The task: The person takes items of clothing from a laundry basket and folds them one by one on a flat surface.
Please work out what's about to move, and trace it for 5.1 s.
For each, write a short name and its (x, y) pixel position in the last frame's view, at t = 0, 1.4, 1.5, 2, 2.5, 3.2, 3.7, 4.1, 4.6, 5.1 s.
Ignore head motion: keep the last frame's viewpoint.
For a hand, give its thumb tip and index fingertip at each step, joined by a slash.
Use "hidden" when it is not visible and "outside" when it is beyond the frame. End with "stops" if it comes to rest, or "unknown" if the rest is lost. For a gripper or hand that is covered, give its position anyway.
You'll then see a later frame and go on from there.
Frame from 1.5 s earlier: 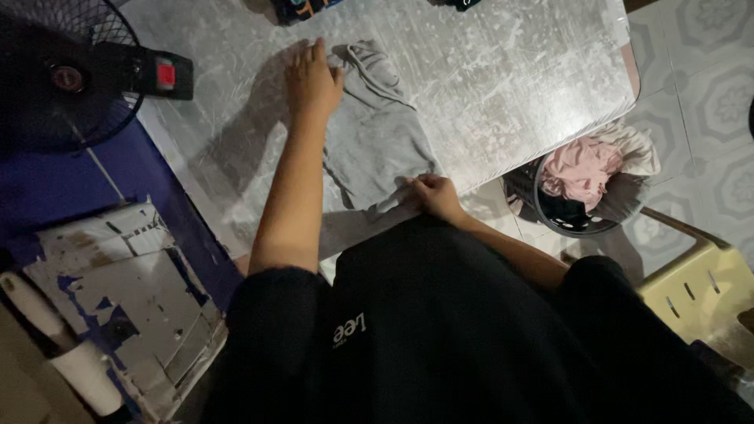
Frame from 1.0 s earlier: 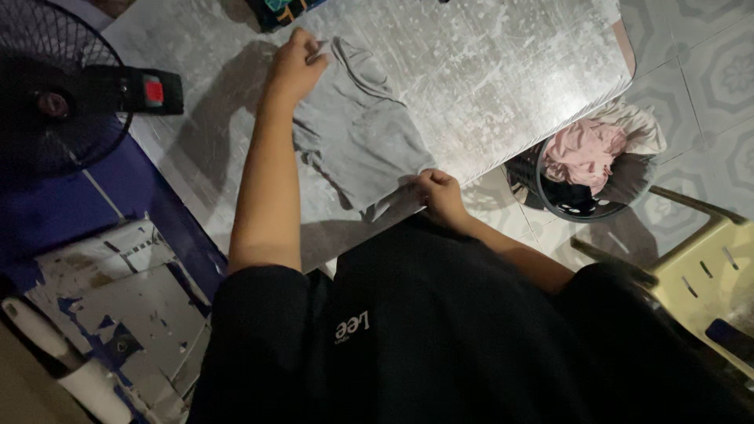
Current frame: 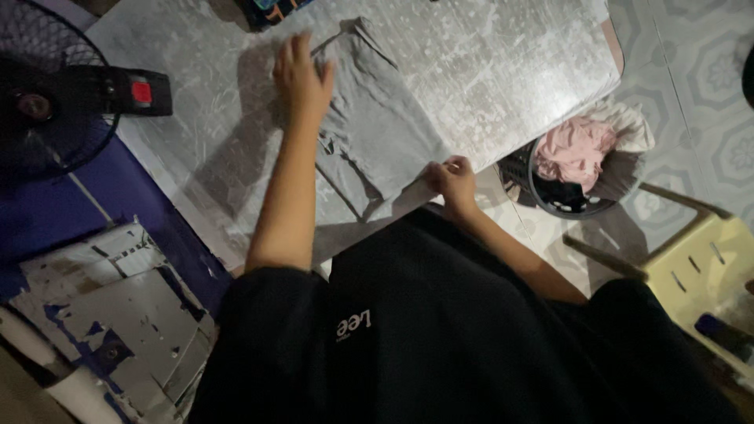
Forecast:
gray garment: (375, 124) (396, 148) (400, 151) (414, 153) (411, 152) (412, 123) (409, 125) (410, 131) (421, 129) outside
left hand: (330, 68)/(309, 39) (402, 199)/(387, 198) (394, 190)/(376, 192) (402, 198)/(378, 199) (407, 179)/(376, 156) (384, 176)/(375, 183) (369, 168)/(354, 165) (428, 154)/(403, 127) (397, 165)/(374, 150) (331, 9)/outside
right hand: (435, 164)/(445, 161) (442, 191)/(427, 180) (419, 153)/(404, 142) (383, 110)/(373, 88) (430, 147)/(418, 110) (488, 125)/(485, 122) (471, 91)/(473, 78) (420, 152)/(413, 112) (453, 114)/(447, 83) outside

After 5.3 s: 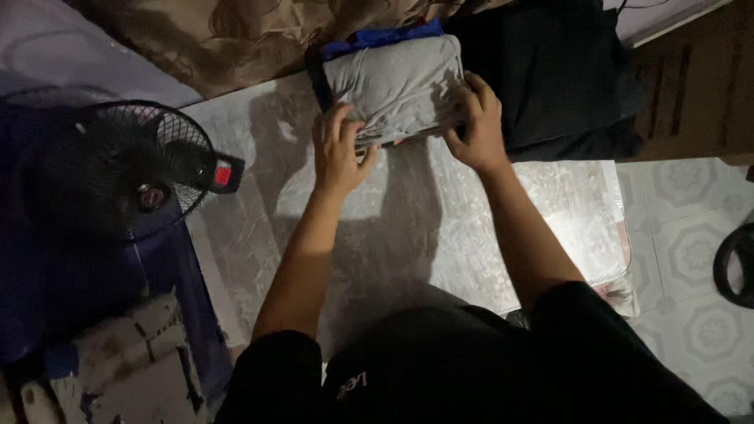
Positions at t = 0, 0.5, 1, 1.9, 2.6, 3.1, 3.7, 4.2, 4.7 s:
gray garment: (395, 88) (421, 41) outside stops
pink dog-print T-shirt: (577, 335) (577, 335) (577, 335) (588, 387) outside outside outside outside outside
left hand: (369, 145)/(361, 124) (405, 90)/(375, 46) (442, 232)/(447, 199) (549, 418)/(552, 411) (543, 412)/(543, 403) outside outside outside outside
right hand: (452, 126)/(456, 88) (398, 68)/(412, 32) (427, 231)/(446, 198) (568, 399)/(571, 399) outside outside outside outside outside

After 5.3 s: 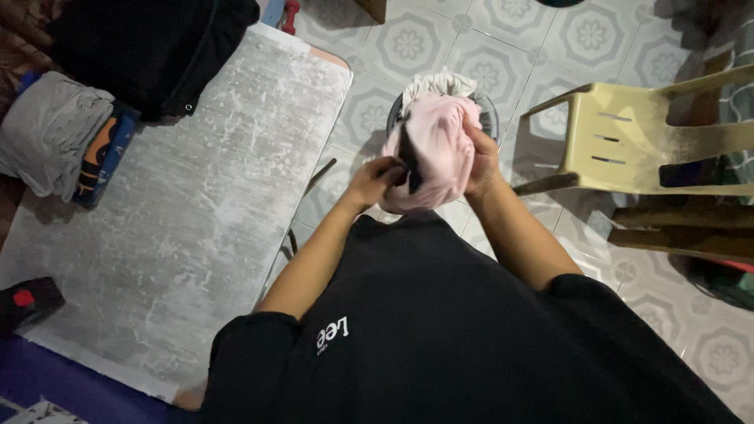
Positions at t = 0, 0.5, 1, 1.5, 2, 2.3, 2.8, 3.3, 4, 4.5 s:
pink dog-print T-shirt: (432, 155) (397, 174) (410, 137) (422, 146) (391, 171) (412, 199) (403, 156) (393, 159) (393, 182) (380, 169)
left hand: (399, 169)/(399, 155) (397, 138)/(407, 138) (360, 143)/(362, 141) (406, 181)/(399, 157) (370, 138)/(403, 141) (399, 166)/(427, 178) (378, 185)/(382, 184) (377, 140)/(393, 129) (375, 172)/(408, 154) (348, 143)/(391, 153)
right hand: (469, 118)/(435, 111) (415, 195)/(411, 146) (450, 108)/(441, 123) (462, 102)/(420, 102) (437, 126)/(442, 126) (379, 168)/(370, 175) (456, 123)/(440, 107) (446, 117)/(447, 107) (387, 193)/(373, 192) (410, 157)/(421, 144)

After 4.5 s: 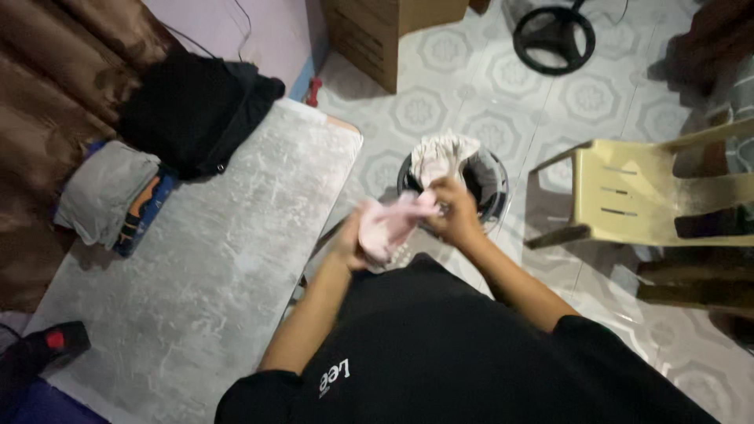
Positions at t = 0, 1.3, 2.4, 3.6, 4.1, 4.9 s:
pink dog-print T-shirt: (391, 225) (420, 173) (280, 260) (256, 279) (292, 264) (324, 230)
left hand: (362, 201)/(401, 210) (343, 228)/(338, 224) (189, 355)/(186, 342) (259, 370)/(267, 357) (303, 355)/(315, 353) (331, 293)/(333, 292)
right hand: (419, 213)/(429, 202) (524, 89)/(520, 93) (357, 172)/(347, 184) (316, 195)/(320, 197) (355, 208)/(360, 209) (309, 178)/(297, 170)

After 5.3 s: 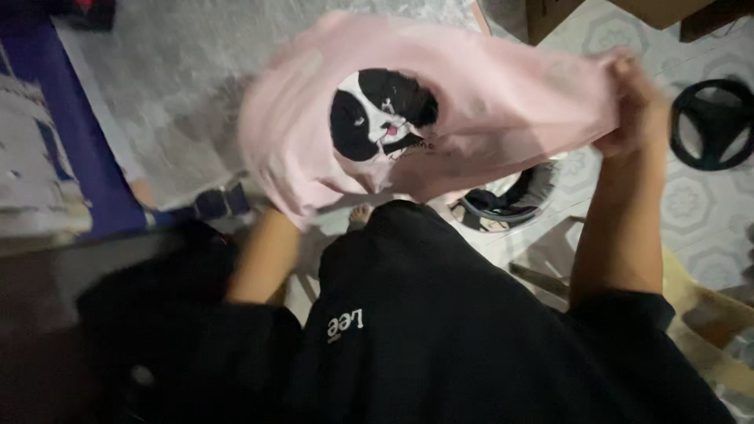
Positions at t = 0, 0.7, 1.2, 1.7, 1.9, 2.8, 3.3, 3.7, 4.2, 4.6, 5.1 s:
pink dog-print T-shirt: (406, 115) (415, 173) (424, 163) (380, 153) (386, 161) (384, 137) (360, 143) (362, 162) (342, 155) (362, 154) (355, 175)
left hand: (287, 107)/(309, 104) (291, 125)/(322, 117) (274, 132)/(271, 134) (254, 167)/(258, 165) (228, 164)/(237, 162) (236, 168)/(242, 163) (233, 186)/(237, 178) (228, 195)/(223, 193) (179, 189)/(181, 193) (264, 206)/(265, 201) (224, 202)/(221, 200)
right hand: (610, 78)/(599, 75) (566, 152)/(546, 148) (564, 156)/(562, 148) (537, 116)/(534, 127) (575, 87)/(565, 92) (558, 73)/(532, 73) (492, 92)/(485, 88) (472, 85)/(473, 79) (482, 50)/(480, 31) (467, 86)/(456, 69) (476, 50)/(465, 43)

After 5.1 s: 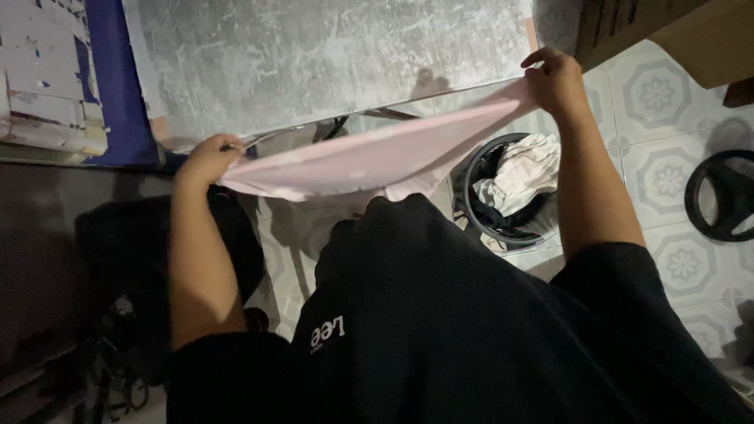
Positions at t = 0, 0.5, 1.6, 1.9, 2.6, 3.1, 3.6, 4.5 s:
pink dog-print T-shirt: (377, 159) (365, 137) (360, 148) (357, 181) (382, 209) (358, 171) (347, 173) (343, 185)
left hand: (241, 148)/(238, 145) (216, 164)/(222, 146) (198, 145)/(194, 134) (122, 207)/(114, 191) (388, 117)/(377, 133) (279, 101)/(281, 109) (223, 115)/(240, 118) (236, 166)/(222, 158)
right hand: (534, 69)/(526, 59) (523, 76)/(522, 70) (522, 117)/(515, 105) (579, 121)/(578, 115) (390, 214)/(403, 190) (425, 216)/(422, 189) (442, 161)/(439, 137) (475, 189)/(481, 182)

